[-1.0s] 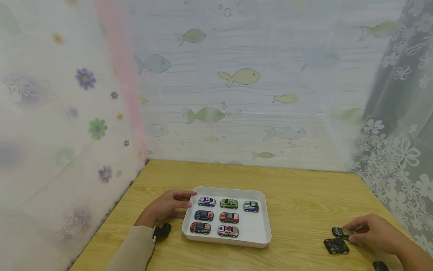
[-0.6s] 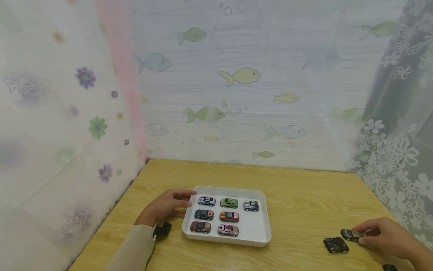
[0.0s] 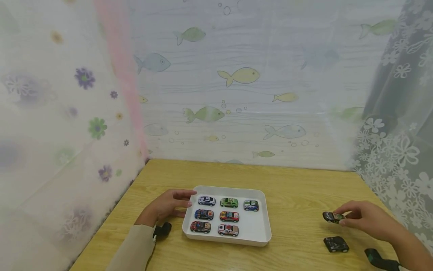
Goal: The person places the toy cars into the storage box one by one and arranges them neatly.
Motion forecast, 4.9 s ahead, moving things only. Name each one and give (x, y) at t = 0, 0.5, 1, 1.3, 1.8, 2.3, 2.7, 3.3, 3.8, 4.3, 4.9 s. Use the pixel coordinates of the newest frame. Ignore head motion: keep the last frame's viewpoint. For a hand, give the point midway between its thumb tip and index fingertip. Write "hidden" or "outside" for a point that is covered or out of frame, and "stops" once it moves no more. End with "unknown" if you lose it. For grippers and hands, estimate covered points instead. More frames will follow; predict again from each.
green and black toy car: (334, 218) (303, 207) (284, 202) (274, 201) (262, 202) (255, 206) (253, 213) (253, 217) stops
right hand: (335, 218) (304, 208) (284, 202) (275, 202) (263, 203) (256, 207) (254, 213) (254, 217) (253, 218) (261, 209) (297, 215)

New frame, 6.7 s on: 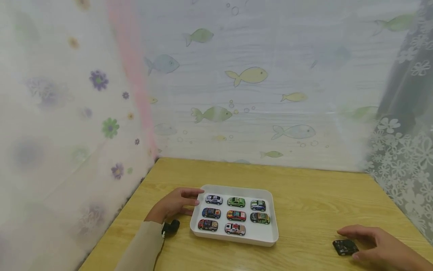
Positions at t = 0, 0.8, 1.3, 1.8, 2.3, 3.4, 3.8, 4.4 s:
black toy off-road car: (346, 247) (345, 246) (345, 246) (344, 246) (339, 242) (317, 216) (305, 210) (284, 207)
right hand: (341, 238) (346, 243) (344, 241) (344, 240) (340, 237) (317, 213) (306, 208) (284, 203)

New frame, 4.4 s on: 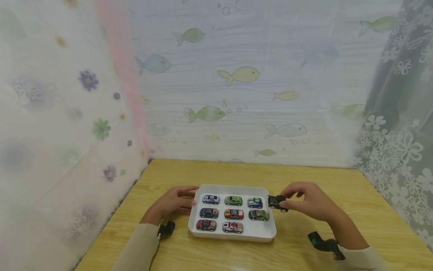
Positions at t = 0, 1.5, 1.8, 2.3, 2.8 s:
black toy off-road car: (278, 203) (259, 222) (259, 225) (260, 228) (261, 229)
right hand: (278, 200) (258, 223) (258, 224) stops

